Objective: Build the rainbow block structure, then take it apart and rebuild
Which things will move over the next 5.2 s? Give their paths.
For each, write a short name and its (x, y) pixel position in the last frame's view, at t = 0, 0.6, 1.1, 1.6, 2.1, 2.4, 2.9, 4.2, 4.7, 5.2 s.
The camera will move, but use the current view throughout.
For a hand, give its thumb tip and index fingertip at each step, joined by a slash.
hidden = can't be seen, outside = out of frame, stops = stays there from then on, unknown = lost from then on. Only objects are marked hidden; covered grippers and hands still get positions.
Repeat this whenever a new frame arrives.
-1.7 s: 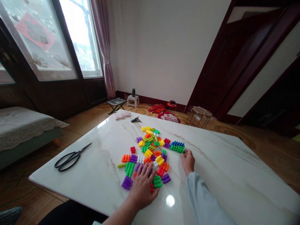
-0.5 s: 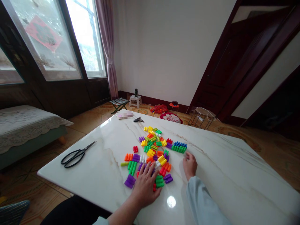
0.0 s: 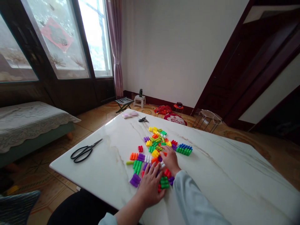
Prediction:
green toy block: (151, 149) (149, 150) (149, 146) (186, 158) (179, 154) (179, 154) (180, 151) stops
green toy block: (155, 145) (155, 145) (155, 145) (155, 145) (155, 145) (155, 145) (155, 145) hidden (153, 140) (184, 160)
right hand: (162, 152)/(160, 148) (152, 150)/(150, 148) (150, 146)/(150, 144) (188, 159)/(187, 155) (182, 158)/(180, 159) (178, 161)/(174, 157) (177, 161)/(174, 156) (156, 143)/(153, 143) (153, 143)/(153, 139) (179, 156)/(180, 157)

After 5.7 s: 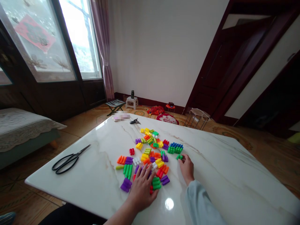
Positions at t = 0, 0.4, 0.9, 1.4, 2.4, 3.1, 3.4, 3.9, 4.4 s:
green toy block: (180, 157) (178, 153) stops
green toy block: (156, 145) (156, 145) (156, 145) (156, 145) (156, 145) (156, 145) (153, 144) (149, 142) (148, 146)
right hand: (180, 159)/(180, 155) (180, 155)/(182, 156) (178, 155)/(177, 156) (179, 156)/(178, 156) (179, 155)/(177, 152) (159, 147)/(156, 144) (152, 144)/(151, 137) (149, 145)/(150, 139) (152, 148)/(148, 140)

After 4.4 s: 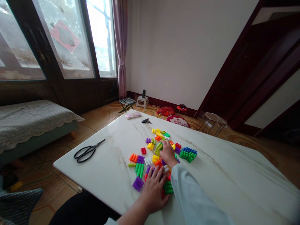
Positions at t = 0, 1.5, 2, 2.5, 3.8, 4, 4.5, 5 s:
green toy block: (160, 147) (198, 165) (193, 160) stops
green toy block: (176, 156) (176, 156) (176, 156) (176, 156) (173, 157) (172, 157) (172, 159) (179, 163)
left hand: (169, 198)/(170, 173) (164, 191)/(167, 176) (164, 192)/(167, 176) (164, 193)/(167, 176) (165, 194)/(168, 176) stops
right hand: (164, 150)/(160, 141) (199, 167)/(196, 163) (199, 165)/(197, 161) (194, 169)/(188, 163) (171, 157)/(170, 155) (172, 159)/(169, 156) (172, 164)/(171, 159) unknown

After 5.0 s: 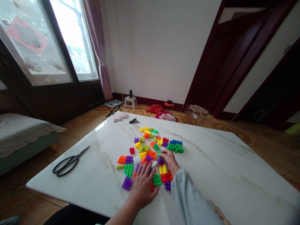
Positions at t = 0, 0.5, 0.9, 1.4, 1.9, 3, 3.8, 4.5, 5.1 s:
green toy block: (166, 156) (173, 159) (180, 173) stops
left hand: (157, 186)/(158, 171) (157, 184)/(157, 170) (155, 179)/(156, 169) (155, 178)/(154, 169) stops

